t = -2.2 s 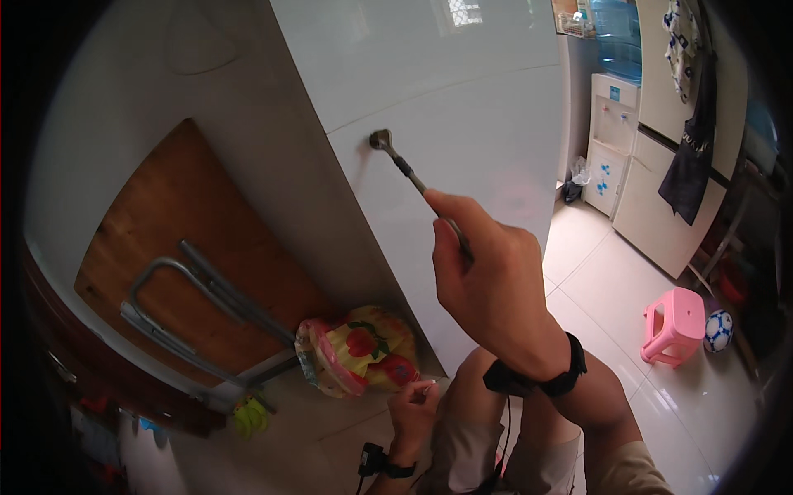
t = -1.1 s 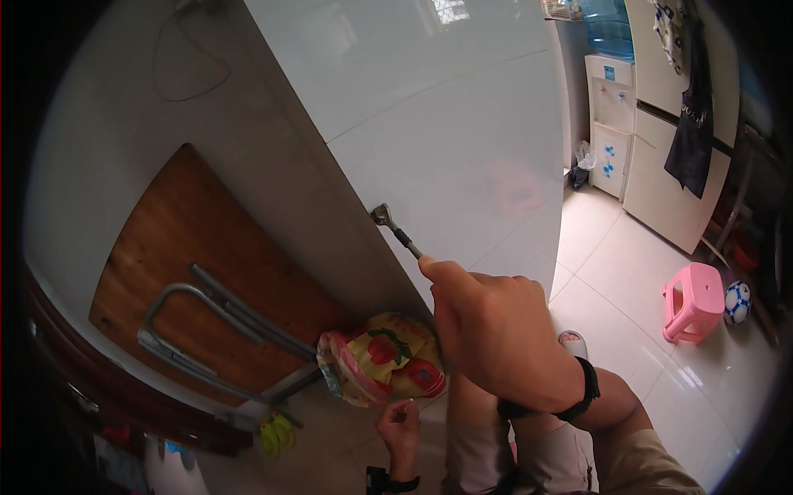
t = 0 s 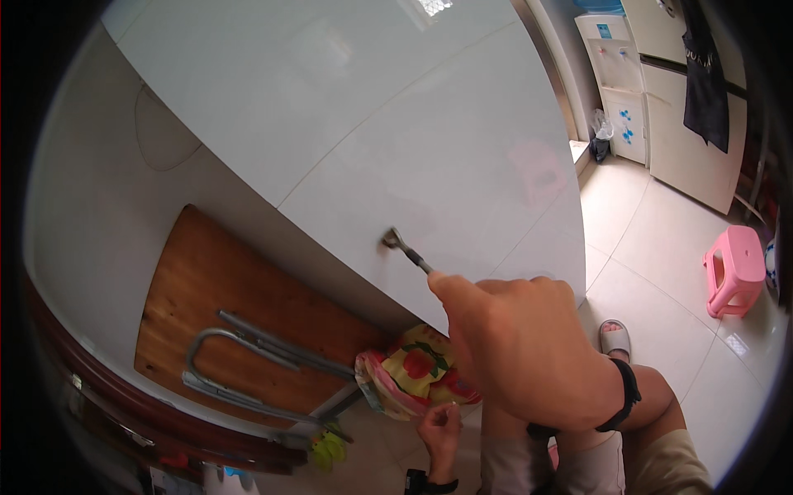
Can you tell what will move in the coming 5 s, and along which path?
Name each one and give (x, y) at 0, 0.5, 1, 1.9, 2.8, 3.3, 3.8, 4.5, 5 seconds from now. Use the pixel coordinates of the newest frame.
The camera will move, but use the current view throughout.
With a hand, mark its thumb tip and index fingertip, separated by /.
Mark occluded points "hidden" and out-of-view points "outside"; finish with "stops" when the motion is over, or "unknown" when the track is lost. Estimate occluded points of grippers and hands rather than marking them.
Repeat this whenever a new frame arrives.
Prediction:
metal ratchet wrench: (425, 267) (409, 201) (460, 261) (479, 237) (489, 277) (508, 258) (540, 233) (534, 234) (514, 243)
small white chalk piece: (454, 403) (457, 402) (455, 404) (450, 399) (394, 136) hidden hidden hidden hidden
left hand: (457, 404)/(454, 404) (458, 404)/(456, 405) (456, 406)/(455, 406) (450, 401)/(448, 403) (399, 143)/(387, 140) (478, 235)/(470, 236) (446, 96)/(436, 100) (485, 193)/(474, 197) (475, 226)/(468, 229)
right hand: (466, 306)/(450, 279) (464, 267)/(438, 228) (503, 315)/(476, 270) (519, 298)/(497, 253) (498, 344)/(501, 290) (506, 314)/(512, 274) (539, 274)/(539, 249) (540, 278)/(533, 247) (529, 289)/(524, 251)

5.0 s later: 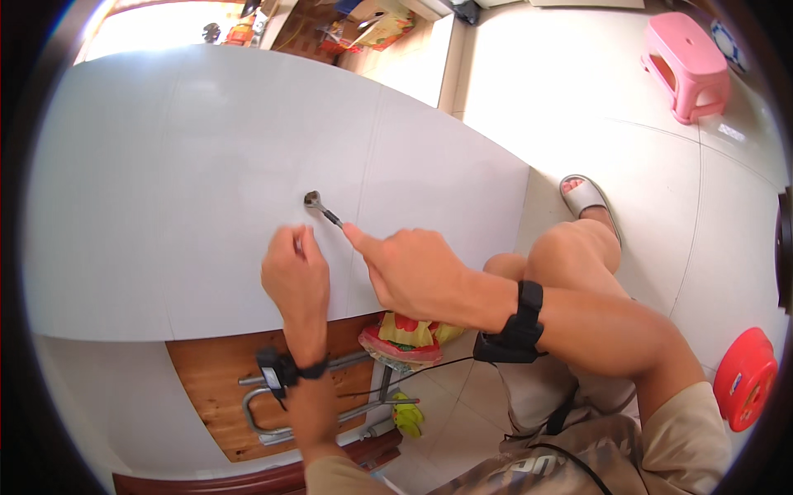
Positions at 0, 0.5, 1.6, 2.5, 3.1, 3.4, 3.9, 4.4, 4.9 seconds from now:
metal ratchet wrench: (339, 225) (386, 195) (375, 253) (377, 249) (372, 299) (375, 307) (374, 290) (374, 279) (375, 298)
small white chalk piece: hidden (463, 329) hidden hidden hidden hidden hidden hidden (360, 296)
left hand: (305, 231)/(304, 236) (461, 335)/(457, 334) (455, 332)/(454, 332) (452, 339)/(446, 334) (461, 341)/(453, 337) (459, 341)/(452, 339) (460, 347)/(454, 345) (426, 334)/(422, 333) (371, 298)/(369, 300)
right hand: (380, 255)/(359, 221) (391, 273)/(392, 218) (404, 316)/(390, 263) (389, 320)/(388, 265) (414, 355)/(387, 306) (414, 357)/(388, 311) (411, 344)/(387, 297) (412, 341)/(393, 293) (404, 347)/(388, 299)

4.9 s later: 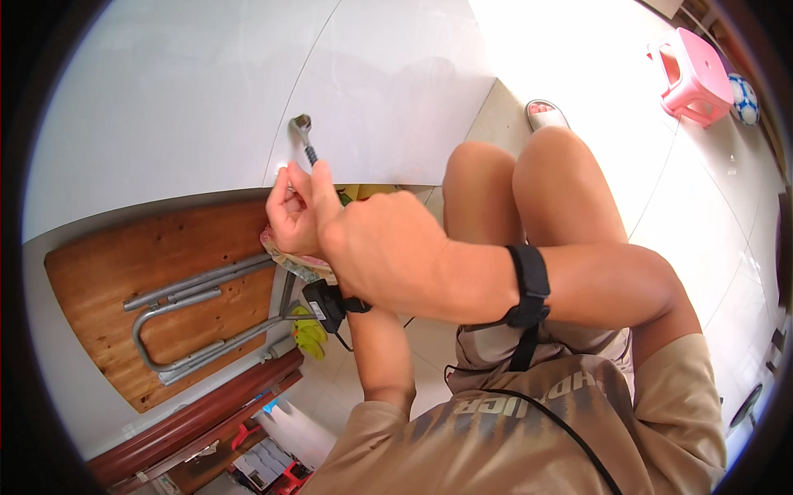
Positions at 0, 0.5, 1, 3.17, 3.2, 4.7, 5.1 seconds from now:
metal ratchet wrench: (313, 158) (303, 199) (273, 229) (371, 155) (370, 154) (346, 136) (366, 122)
small white chalk piece: (281, 165) hidden hidden (419, 241) (421, 239) (425, 259) (423, 250)
left hand: (296, 169)/(293, 172) (398, 248)/(391, 245) (401, 259)/(396, 256) (417, 247)/(416, 244) (422, 247)/(420, 243) (431, 264)/(426, 260) (429, 256)/(423, 252)
right hand: (348, 240)/(333, 161) (361, 283)/(325, 209) (360, 299)/(310, 230) (382, 142)/(381, 136) (380, 140)/(379, 134) (366, 124)/(359, 127) (399, 111)/(384, 114)

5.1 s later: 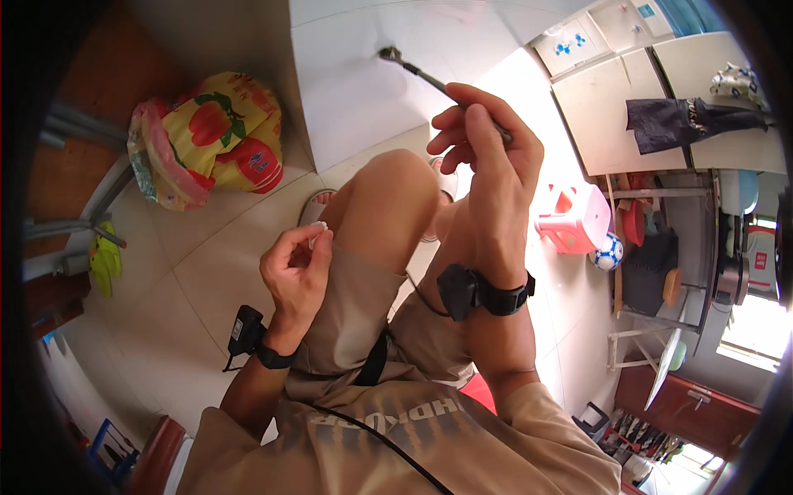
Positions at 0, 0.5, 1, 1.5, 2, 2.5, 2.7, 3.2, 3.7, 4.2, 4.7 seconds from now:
metal ratchet wrench: (439, 85) (505, 74) (451, 76) (416, 91) (437, 78) hidden hidden hidden hidden hidden (492, 89)
small white chalk piece: (322, 225) (335, 217) (332, 207) (308, 197) (300, 205) (316, 207) (359, 242) (353, 247) (331, 224) (309, 211) (302, 210)
left hand: (326, 234)/(321, 227) (337, 226)/(333, 220) (333, 214)/(329, 210) (312, 204)/(307, 201) (304, 210)/(298, 208) (318, 216)/(313, 211) (356, 250)/(351, 241) (361, 261)/(356, 251) (334, 233)/(326, 226) (314, 220)/(307, 217) (303, 218)/(299, 215)
right hand: (483, 108)/(453, 95) (527, 107)/(500, 87) (477, 106)/(449, 91) (437, 122)/(411, 107) (463, 110)/(443, 95) (479, 95)/(453, 83) (479, 99)/(452, 87) (513, 93)/(482, 76) (512, 110)/(484, 95) (546, 118)/(524, 101) (501, 97)/(490, 84)

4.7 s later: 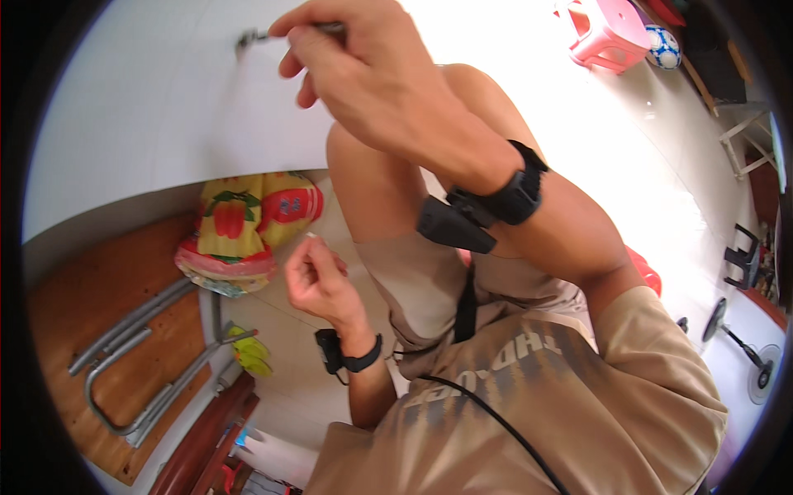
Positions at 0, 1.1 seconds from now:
metal ratchet wrench: (285, 32) (245, 82)
right hand: (291, 32)/(289, 26) (289, 146)/(284, 136)

